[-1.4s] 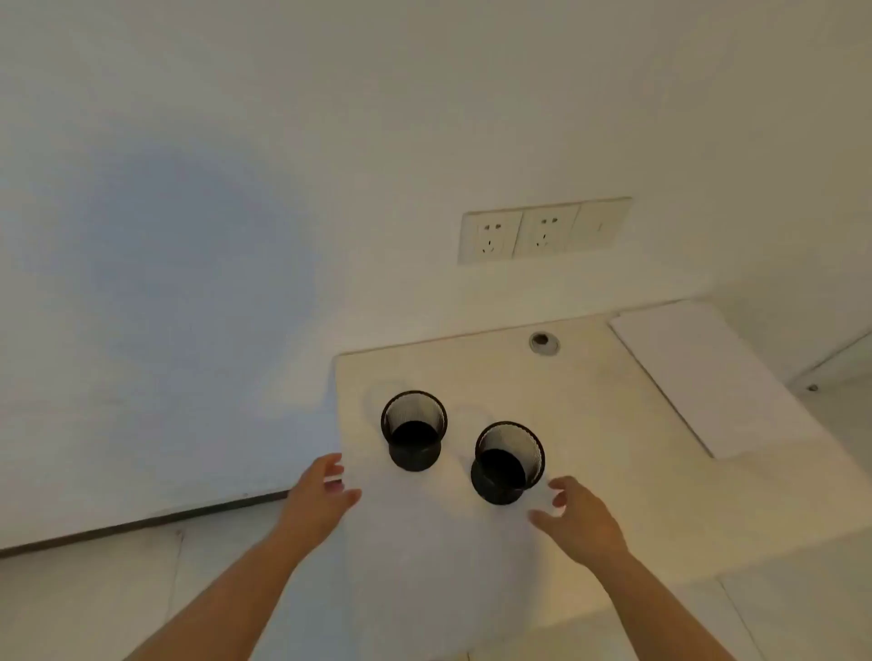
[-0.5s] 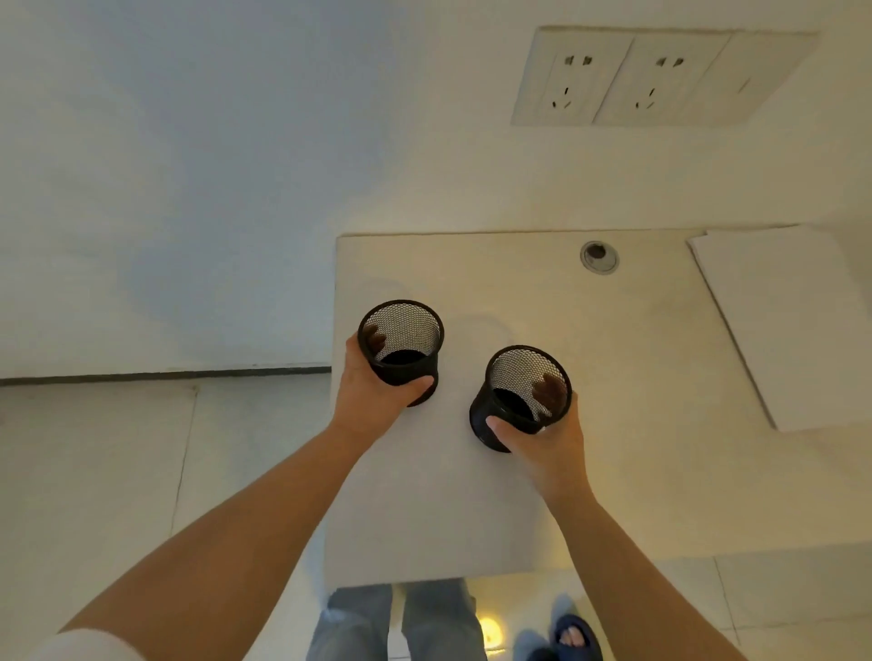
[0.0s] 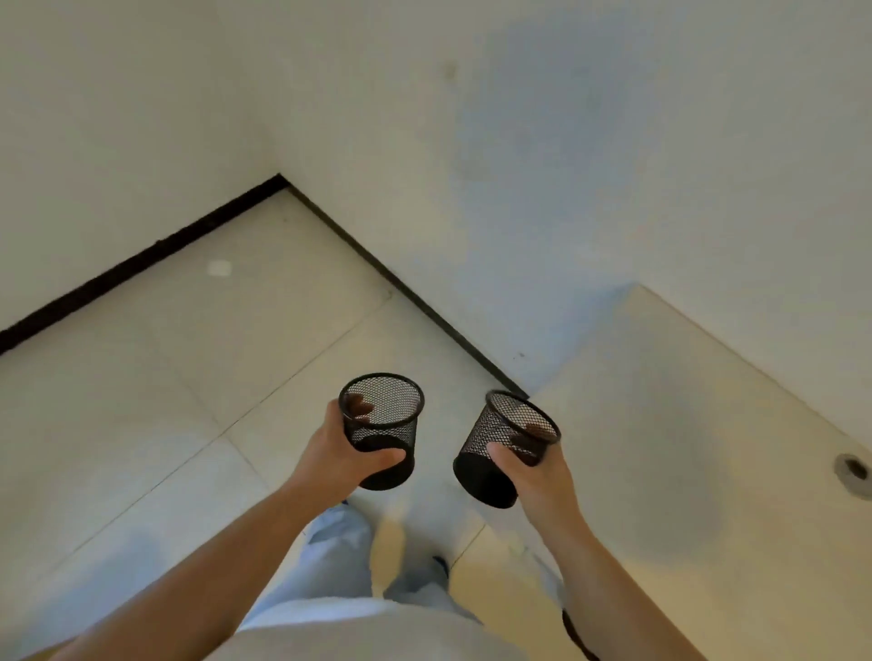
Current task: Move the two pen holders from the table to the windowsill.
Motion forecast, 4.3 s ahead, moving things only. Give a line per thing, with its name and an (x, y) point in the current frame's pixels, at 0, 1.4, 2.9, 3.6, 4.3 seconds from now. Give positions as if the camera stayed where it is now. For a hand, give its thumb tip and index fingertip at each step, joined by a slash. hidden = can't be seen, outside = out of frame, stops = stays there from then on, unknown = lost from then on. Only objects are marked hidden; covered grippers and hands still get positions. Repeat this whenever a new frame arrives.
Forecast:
black mesh pen holder: (381, 427) outside outside outside outside
black mesh pen holder: (505, 447) outside outside outside outside
left hand: (398, 455)/(364, 402) outside outside outside outside
right hand: (485, 448)/(509, 423) outside outside outside outside

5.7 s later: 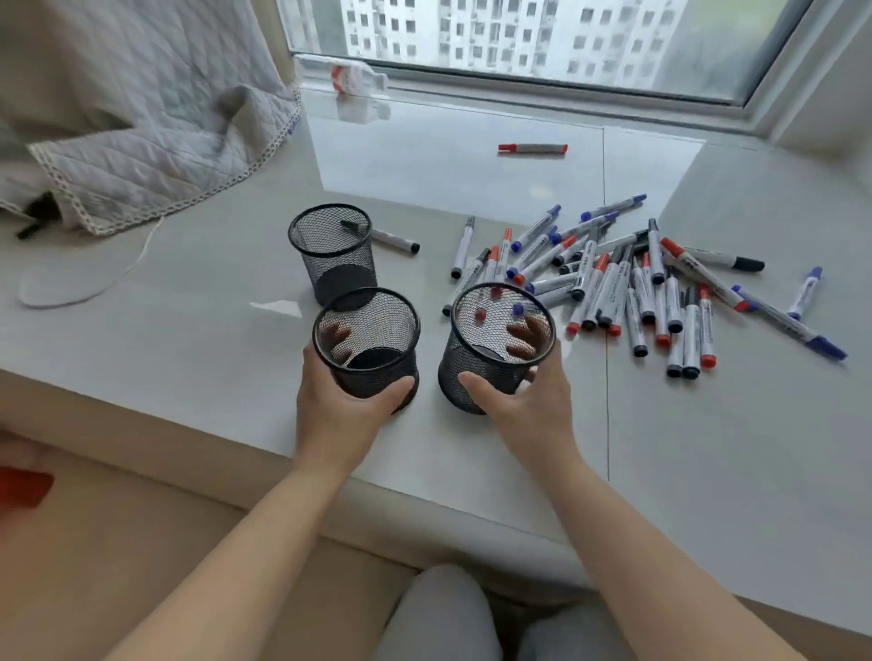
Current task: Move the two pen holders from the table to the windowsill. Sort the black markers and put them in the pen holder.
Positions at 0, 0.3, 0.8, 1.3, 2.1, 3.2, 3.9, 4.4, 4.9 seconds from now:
black mesh pen holder: (368, 346) (255, 315) (234, 296) (225, 309) stops
black mesh pen holder: (496, 343) (385, 320) (328, 295) (298, 288) stops
bunch of black markers: hidden hidden hidden hidden (388, 230) (514, 213) (611, 271) stops
bunch of black markers: hidden hidden hidden hidden (460, 278) (584, 250) (685, 272) (659, 274) (674, 268)
left hand: (410, 383)/(352, 329) (294, 332)/(226, 304) (266, 310)/(190, 288) (312, 350)/(295, 331) (461, 228)/(410, 221) (508, 223)/(499, 230) (628, 284)/(595, 285) (622, 290)/(601, 284) (625, 283)/(601, 283)
right hand: (458, 377)/(507, 324) (349, 347)/(397, 299) (293, 326)/(341, 271) (407, 320)/(413, 288) (455, 264)/(479, 275) (581, 263)/(592, 271) (671, 292)/(659, 299) (637, 300)/(659, 295) (643, 293)/(668, 299)

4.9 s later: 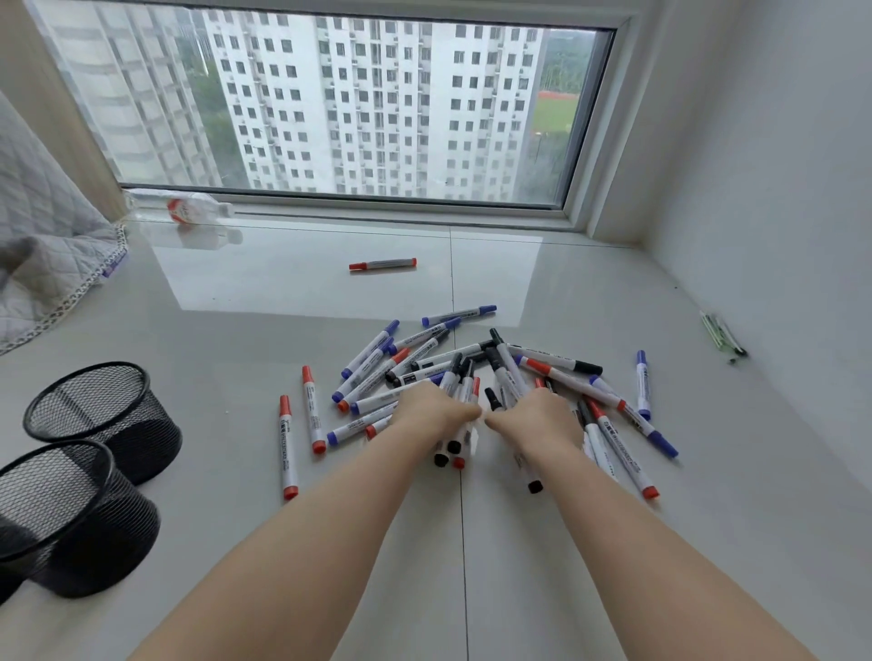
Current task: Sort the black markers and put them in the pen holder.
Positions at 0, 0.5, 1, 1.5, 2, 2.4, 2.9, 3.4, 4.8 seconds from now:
bunch of black markers: (455, 402) (319, 463) (213, 519) (206, 531) (184, 534) (182, 531) (180, 534) (131, 541) (131, 541)
bunch of black markers: (512, 388) (407, 454) (269, 526) (225, 535) (213, 530) (208, 532) (211, 535) (197, 538) (197, 538)
bunch of black markers: hidden hidden hidden hidden hidden hidden hidden (433, 369) (456, 345)
bunch of black markers: hidden hidden hidden hidden hidden hidden hidden (545, 375) (540, 350)
left hand: (473, 408)/(448, 415) (325, 462)/(325, 458) (182, 581)/(167, 529) (160, 555)/(139, 497) (140, 560)/(119, 508) (141, 568)/(126, 512) (129, 565)/(122, 516) (310, 415)/(317, 384) (439, 347)/(441, 343)
right hand: (492, 416)/(516, 418) (376, 472)/(377, 467) (211, 573)/(268, 494) (189, 576)/(225, 487) (185, 541)/(220, 477) (171, 552)/(193, 491) (166, 556)/(193, 494) (430, 435)/(430, 407) (551, 371)/(556, 356)

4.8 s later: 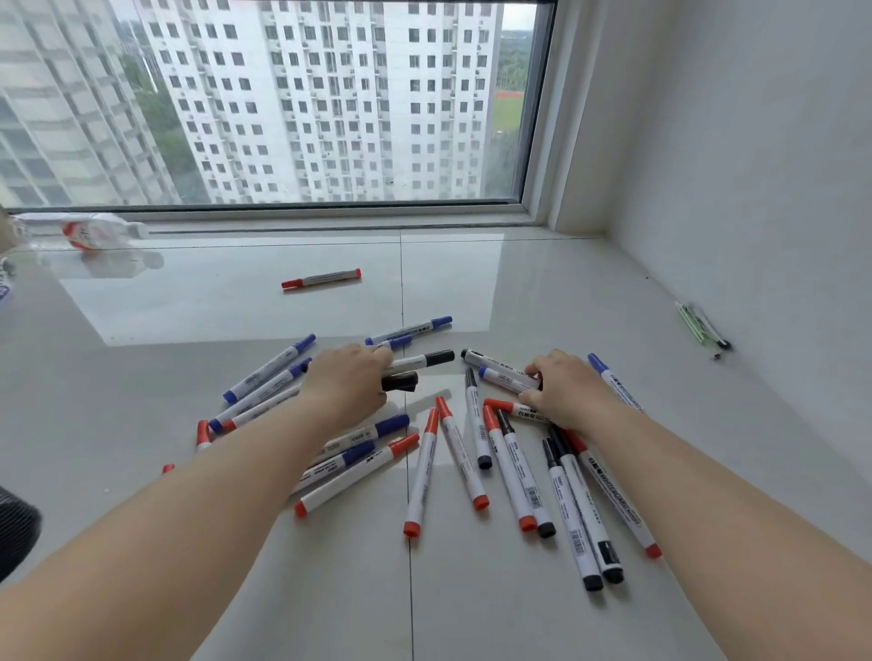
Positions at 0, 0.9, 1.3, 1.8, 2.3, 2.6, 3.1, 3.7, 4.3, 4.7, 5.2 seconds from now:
bunch of black markers: (402, 371) (268, 377) (293, 409) (255, 450) (201, 540) outside outside outside outside outside outside
bunch of black markers: (501, 368) (455, 357) (427, 398) (460, 414) (412, 448) (302, 612) outside outside outside outside outside
left hand: (382, 375)/(385, 369) (304, 356)/(291, 364) (327, 387)/(318, 393) (293, 419)/(280, 422) (237, 503)/(237, 519) (169, 649)/(159, 645) outside/(144, 597) outside/(121, 607) outside/(144, 613) (201, 632)/(207, 560) (511, 503)/(525, 461)
right hand: (517, 389)/(523, 371) (468, 366)/(486, 382) (438, 413)/(459, 417) (482, 422)/(503, 424) (408, 483)/(409, 486) (298, 649)/outside outside/(271, 658) outside/(195, 636) outside/(191, 651) outside/(308, 613) (615, 528)/(592, 493)

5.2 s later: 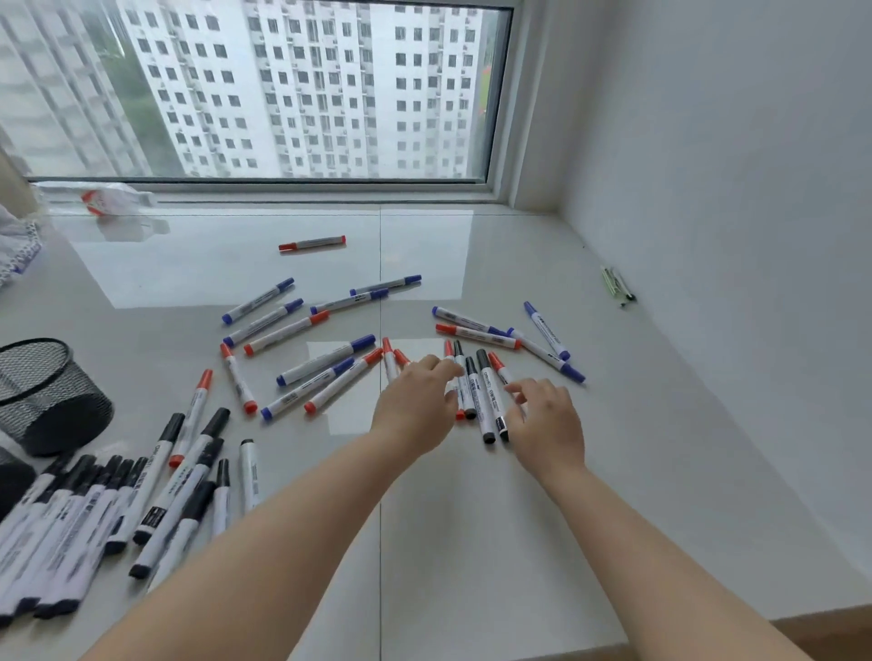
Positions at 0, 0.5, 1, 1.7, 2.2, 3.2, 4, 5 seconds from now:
bunch of black markers: (180, 502) (180, 502) (180, 502) (180, 502) (180, 502) (152, 486) (110, 500) (110, 500)
bunch of black markers: (473, 393) (482, 392) (492, 398) (351, 392) (261, 500) (229, 508) (204, 505) (204, 505)
black marker: (493, 394) (504, 395) (522, 392) (429, 438) (325, 508) (258, 513) (229, 497) (238, 497)
bunch of red markers: hidden hidden hidden hidden hidden hidden (176, 388) (232, 351)
left hand: (449, 384)/(461, 360) (466, 394)/(493, 378) (483, 394)/(499, 383) (372, 390)/(371, 415) (283, 473)/(269, 496) (243, 478)/(206, 439) (180, 419)/(168, 408) (240, 348)/(219, 355)
right hand: (519, 403)/(508, 384) (517, 411)/(493, 389) (534, 413)/(536, 397) (420, 425)/(428, 453) (312, 493)/(322, 493) (254, 480)/(272, 447) (204, 472)/(234, 436) (349, 362)/(358, 348)

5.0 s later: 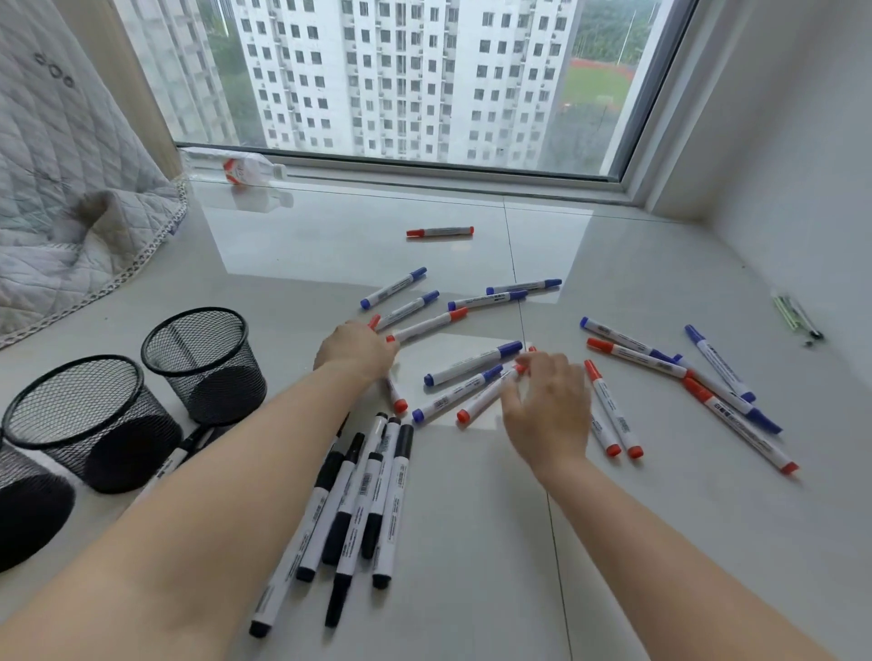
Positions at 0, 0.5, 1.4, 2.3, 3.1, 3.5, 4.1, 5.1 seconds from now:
bunch of red markers: (373, 341) (402, 299) (464, 315) (564, 362) (638, 358) (550, 294) (441, 224) (514, 296)
bunch of red markers: (597, 413) (574, 400) (594, 387) (668, 394) (721, 407) (695, 388) (544, 257) (596, 317)
left hand: (384, 339)/(359, 342) (401, 303)/(382, 300) (473, 327)/(464, 325) (562, 369)/(560, 364) (641, 359)/(638, 351) (560, 303)/(548, 312) (434, 229)/(431, 222) (537, 302)/(521, 292)
right hand: (512, 373)/(518, 358) (538, 381)/(571, 368) (584, 392)/(600, 394) (654, 412)/(661, 406) (737, 425)/(739, 416) (670, 395)/(690, 403) (539, 268)/(552, 263) (561, 297)/(572, 312)

